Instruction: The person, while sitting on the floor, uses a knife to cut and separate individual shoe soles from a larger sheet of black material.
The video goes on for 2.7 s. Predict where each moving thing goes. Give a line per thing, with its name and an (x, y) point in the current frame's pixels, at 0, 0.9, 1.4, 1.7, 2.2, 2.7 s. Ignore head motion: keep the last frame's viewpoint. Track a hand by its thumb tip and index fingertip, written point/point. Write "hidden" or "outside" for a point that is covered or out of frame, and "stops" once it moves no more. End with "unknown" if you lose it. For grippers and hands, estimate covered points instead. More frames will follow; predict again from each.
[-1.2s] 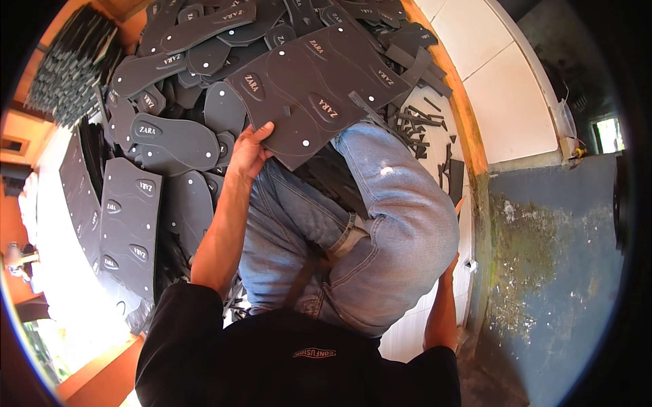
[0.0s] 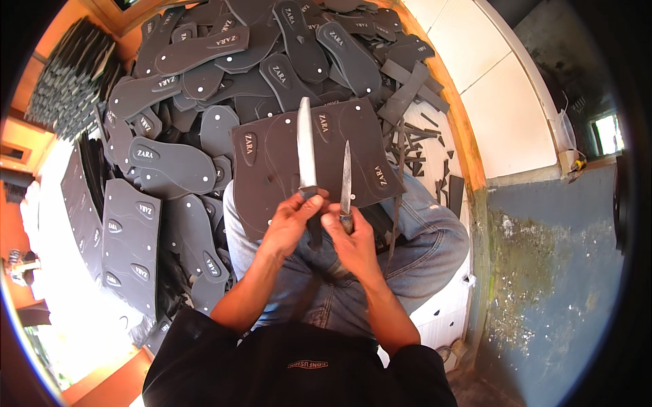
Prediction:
large wide-bladed knife: (307, 165) (301, 166) (328, 187) (325, 177) (298, 168) (276, 182)
small narrow-bladed knife: (346, 193) (347, 180) (339, 187) (335, 188) (349, 186) (351, 193)
left hand: (318, 196)/(325, 194) (273, 189)/(276, 200) (287, 203)/(289, 210) (292, 199)/(286, 189) (283, 197)/(277, 191) (272, 212)/(269, 208)
right hand: (330, 217)/(335, 209) (357, 197)/(354, 204) (353, 204)/(350, 209) (343, 205)/(334, 214) (349, 202)/(340, 210) (348, 209)/(341, 219)

